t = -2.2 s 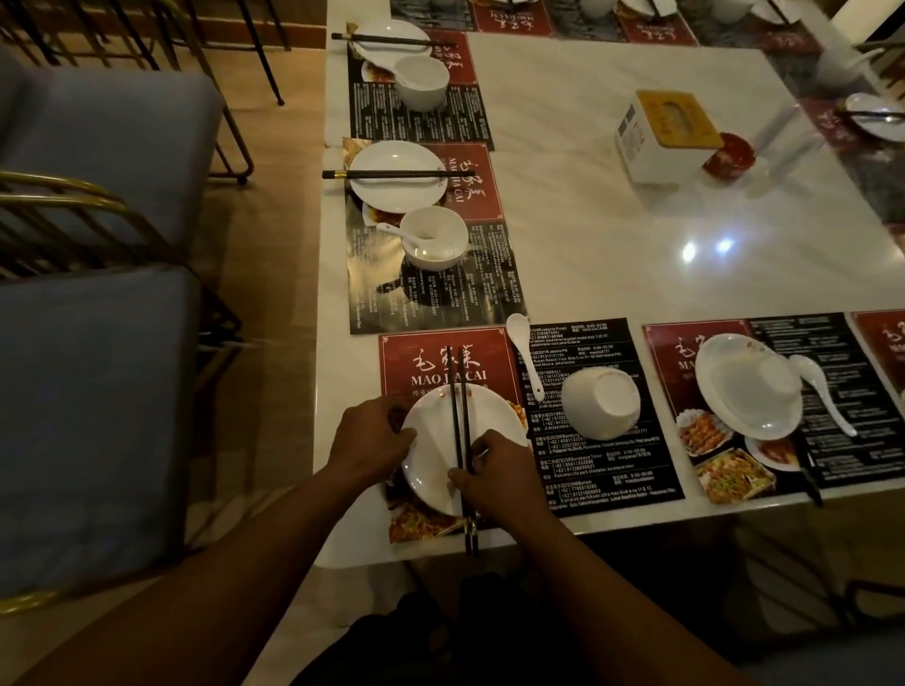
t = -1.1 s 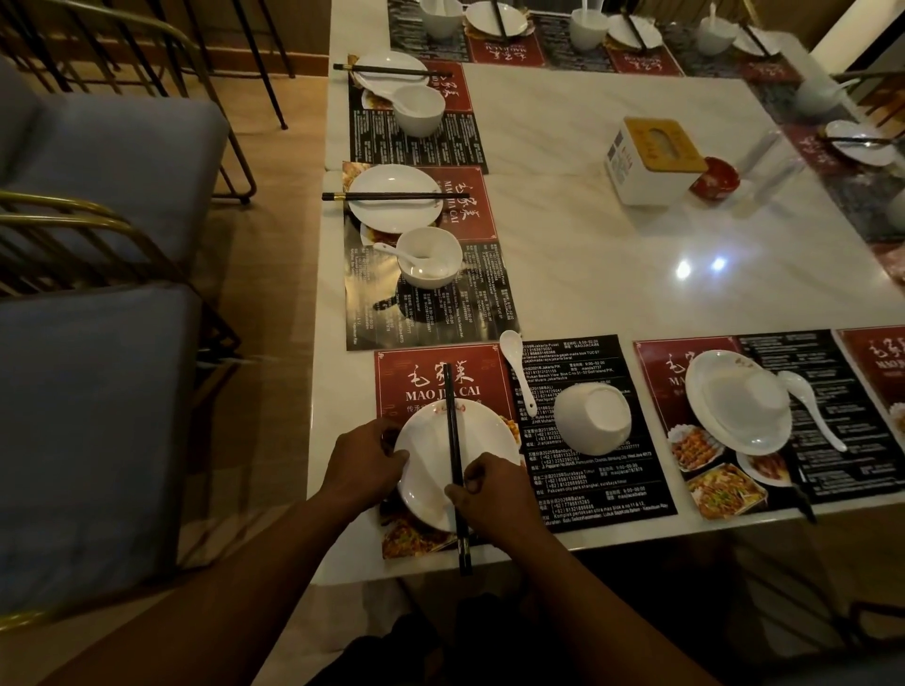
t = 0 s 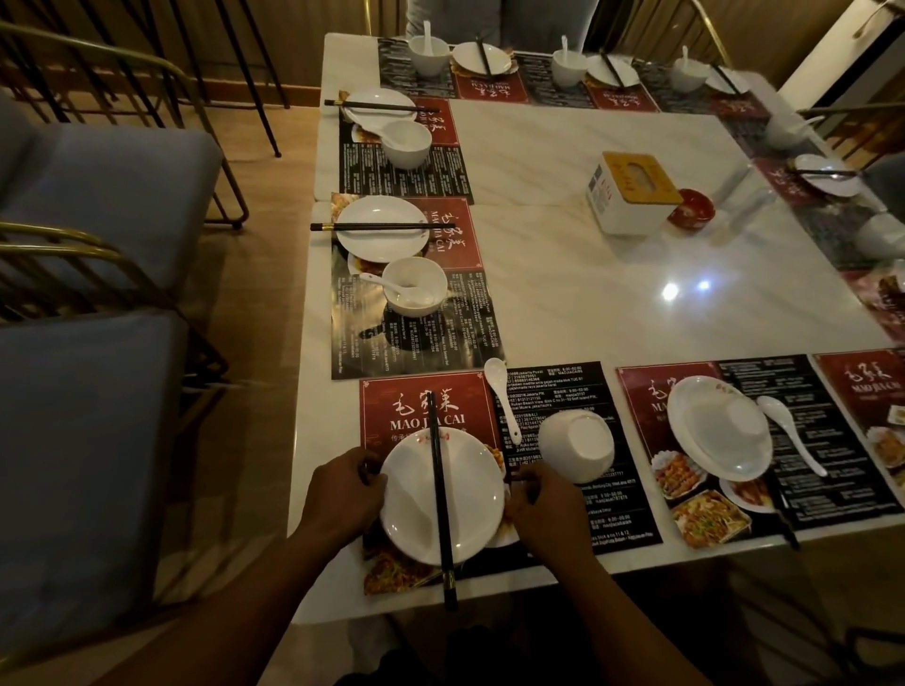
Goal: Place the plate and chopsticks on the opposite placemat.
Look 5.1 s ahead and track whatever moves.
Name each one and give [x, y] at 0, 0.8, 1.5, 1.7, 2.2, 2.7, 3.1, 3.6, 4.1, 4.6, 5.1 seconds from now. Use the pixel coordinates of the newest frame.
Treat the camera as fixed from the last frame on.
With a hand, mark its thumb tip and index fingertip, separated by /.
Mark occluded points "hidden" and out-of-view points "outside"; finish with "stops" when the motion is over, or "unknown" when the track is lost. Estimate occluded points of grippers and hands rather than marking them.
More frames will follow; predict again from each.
small white bowl: [575, 446] [584, 428] [578, 404] [578, 404] [591, 396] [591, 396] [591, 396] [591, 396] [591, 400] [573, 416] [566, 450]
white ceramic spoon: [502, 396] [502, 396] [502, 396] [502, 396] [499, 370] [499, 357] [583, 408] [604, 397] [641, 404] stops
left hand: [385, 472]/[380, 457] [558, 431]/[556, 397] [540, 388]/[538, 397] [543, 386]/[540, 396] [455, 387]/[463, 384] [431, 393]/[435, 382] [485, 397]/[498, 388] [514, 397]/[519, 388] [538, 401]/[534, 387] [522, 417]/[532, 398] [522, 469]/[538, 438]
right hand: [513, 484]/[515, 473] [574, 414]/[580, 412] [591, 398]/[579, 388] [589, 403]/[578, 392] [503, 412]/[500, 390] [508, 376]/[517, 373] [580, 427]/[592, 420] [571, 422]/[577, 418] [603, 392]/[605, 383] [583, 411]/[571, 398] [582, 443]/[569, 431]

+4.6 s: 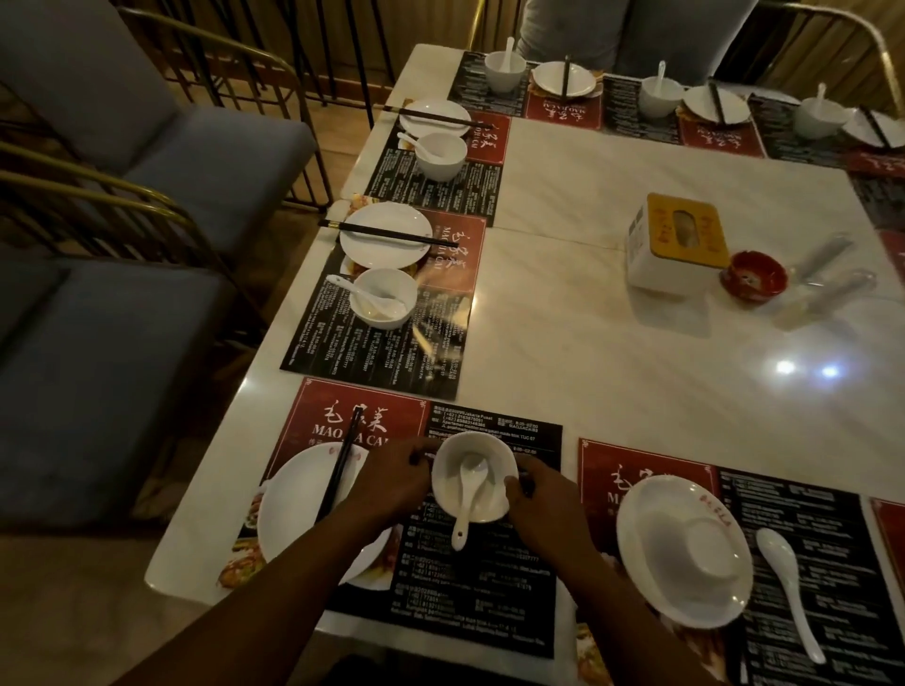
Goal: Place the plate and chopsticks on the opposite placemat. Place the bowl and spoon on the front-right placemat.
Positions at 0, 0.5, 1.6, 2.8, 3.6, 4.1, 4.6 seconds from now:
small white bowl: [474, 477] [451, 511] stops
white ceramic spoon: [467, 496] [467, 496] [442, 538] [457, 532] stops
small white bowl: [696, 547] [696, 547] [696, 547] [696, 547] [696, 546] [710, 526] [826, 521]
left hand: [429, 460]/[452, 443] [405, 516]/[432, 488] [415, 514]/[425, 486] [417, 528]/[433, 499] [634, 524]/[662, 529] [660, 522]/[659, 490] [672, 520]/[663, 488]
right hand: [507, 475]/[502, 456] [491, 510]/[486, 492] [448, 583]/[497, 525] [489, 533]/[490, 504] [683, 594]/[691, 501] [711, 562]/[717, 475] [827, 557]/[832, 478]

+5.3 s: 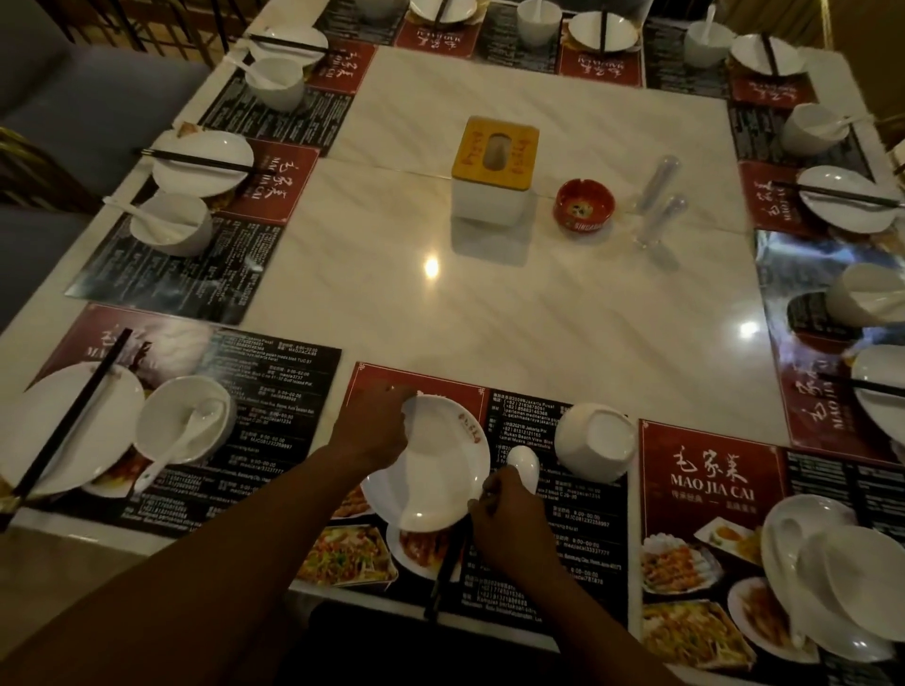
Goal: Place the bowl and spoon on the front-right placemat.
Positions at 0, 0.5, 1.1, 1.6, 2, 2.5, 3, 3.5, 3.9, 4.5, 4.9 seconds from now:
white plate: [427, 463] [398, 488] [393, 507] [398, 510] [397, 510] [396, 510] [396, 510] [393, 510] [394, 509] [390, 510] [387, 512]
pair of black chopsticks: [448, 563] [448, 563] [448, 563] [448, 563] [448, 563] [448, 563] [448, 563] [448, 563] [448, 563] [462, 545] [475, 530]
left hand: [404, 415]/[414, 387] [352, 440]/[357, 429] [338, 473]/[346, 461] [349, 468]/[363, 452] [348, 469]/[361, 450] [346, 502]/[352, 420] [342, 509]/[351, 418] [342, 467]/[352, 425] [341, 467]/[343, 459] [341, 458]/[343, 449] [366, 451]/[370, 441]
right hand: [473, 503]/[482, 494] [458, 494]/[461, 473] [456, 501]/[444, 480] [466, 515]/[458, 501] [463, 513]/[457, 502] [532, 528]/[560, 489] [528, 525]/[564, 485] [521, 516]/[527, 505] [469, 499]/[474, 505] [467, 490]/[483, 514] [481, 506]/[488, 511]

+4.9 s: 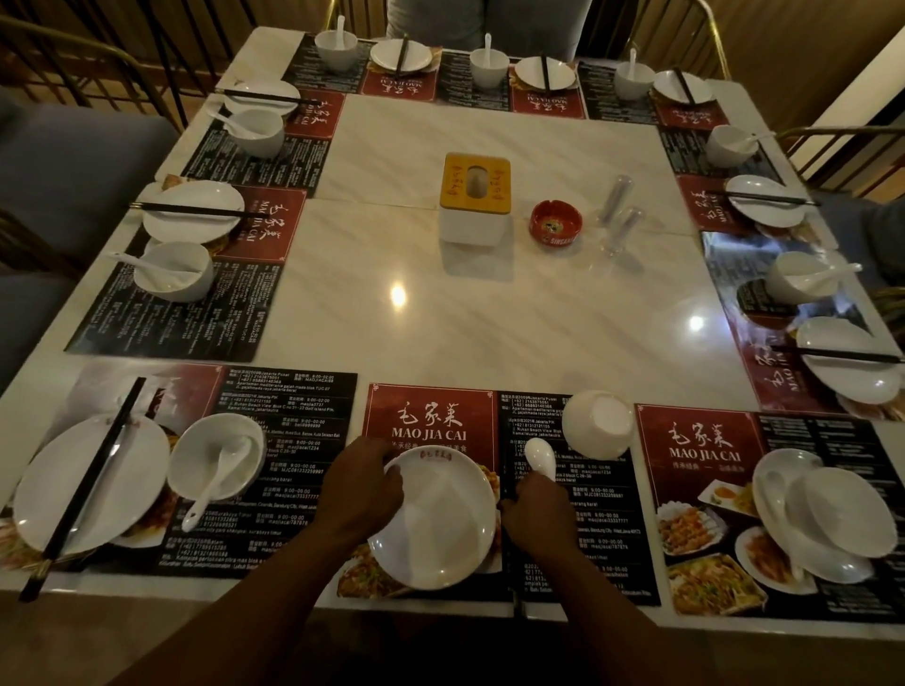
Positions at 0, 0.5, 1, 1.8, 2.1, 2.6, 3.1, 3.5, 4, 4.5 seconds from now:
white plate: [431, 516] [429, 528] [429, 528] [411, 516] [414, 515] [417, 516] [419, 515] [425, 517] [436, 519] [436, 519]
white ceramic spoon: [542, 460] [542, 460] [542, 460] [542, 460] [542, 460] [542, 460] [542, 460] [542, 460] [542, 460] [570, 480]
pair of black chopsticks: [509, 523] [475, 497] [414, 509] [405, 522] [404, 522] [402, 521] [401, 520] [507, 466] stops
left hand: [399, 464]/[400, 454] [470, 447]/[473, 449] [426, 451]/[423, 449] [391, 454]/[387, 432] [384, 490]/[385, 465] [380, 503]/[384, 466] [380, 503]/[384, 468] [383, 475]/[385, 453] [463, 446]/[465, 425] [512, 454]/[516, 435]
right hand: [511, 501]/[518, 504] [466, 497]/[468, 486] [507, 512]/[512, 521] [430, 502]/[445, 501] [420, 520]/[443, 503] [424, 518]/[444, 503] [423, 519]/[444, 502] [484, 510]/[488, 513] [569, 469]/[579, 475] [542, 481]/[553, 456]

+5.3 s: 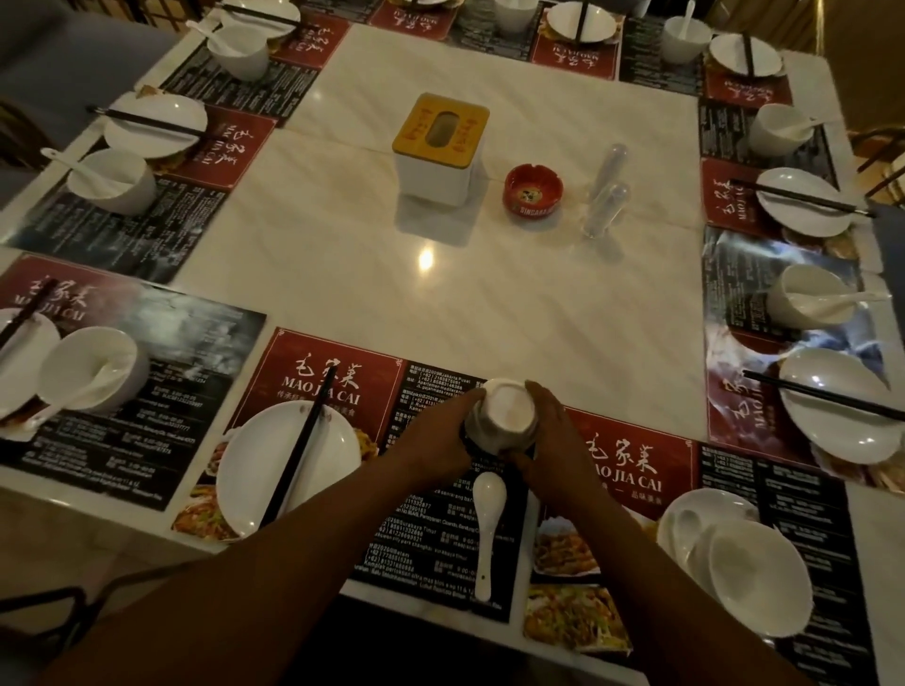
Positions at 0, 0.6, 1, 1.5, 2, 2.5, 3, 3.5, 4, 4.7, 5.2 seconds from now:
small white bowl: [502, 416] [425, 443] [422, 462] [425, 457] stops
white ceramic spoon: [486, 529] [486, 529] [486, 529] [486, 529] [465, 507] [442, 485] [412, 476] [415, 478] [411, 473] [420, 487] [420, 487]
left hand: [469, 449]/[489, 389] [394, 396]/[405, 416] [383, 443]/[392, 419] [382, 444]/[403, 415] [360, 422]/[379, 403] [343, 425]/[361, 397] [321, 415]/[339, 387] [333, 423]/[351, 389] [365, 425]/[385, 402] [376, 433]/[398, 408] [372, 441]/[400, 424]
right hand: [500, 451]/[529, 385] [447, 440]/[443, 421] [449, 462]/[449, 444] [458, 455]/[457, 433] [469, 513]/[490, 507] [457, 478]/[467, 458] [429, 463]/[445, 463] [431, 462]/[441, 461] [399, 517]/[423, 514] [450, 493]/[460, 497] [456, 473]/[456, 456]

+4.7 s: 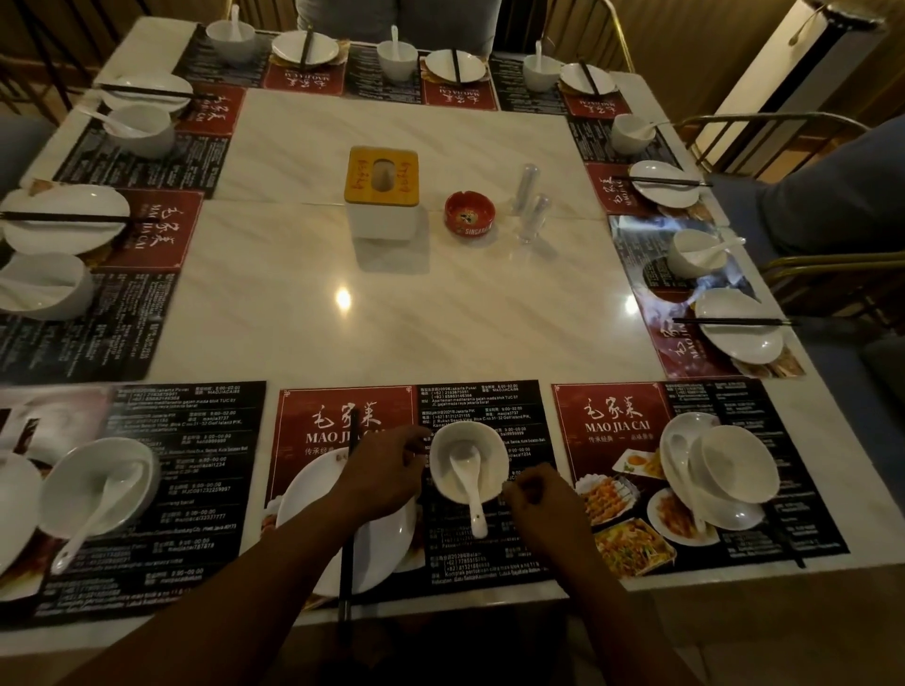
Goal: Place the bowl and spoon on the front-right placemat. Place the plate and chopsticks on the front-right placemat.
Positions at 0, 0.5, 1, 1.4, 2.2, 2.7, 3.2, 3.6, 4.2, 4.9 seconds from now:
small white bowl: [737, 465] [737, 465] [737, 465] [737, 465] [737, 465] [737, 465] [736, 463] [779, 400] [786, 391] [799, 391]
left hand: [419, 456]/[430, 428] [420, 463]/[438, 441] [432, 479]/[437, 451] [460, 442]/[464, 419] [634, 444]/[631, 426] [671, 479]/[663, 460] [707, 459]/[692, 442] [714, 425]/[703, 410] [662, 453]/[683, 446] [655, 456]/[656, 442]
right hand: [505, 483]/[514, 483] [499, 467]/[492, 453] [503, 467]/[498, 454] [618, 474]/[608, 470] [803, 446]/[803, 441] [762, 438]/[758, 432] [751, 445]/[751, 437] [812, 396]/[803, 385] [815, 377]/[814, 371] [698, 481]/[708, 468]

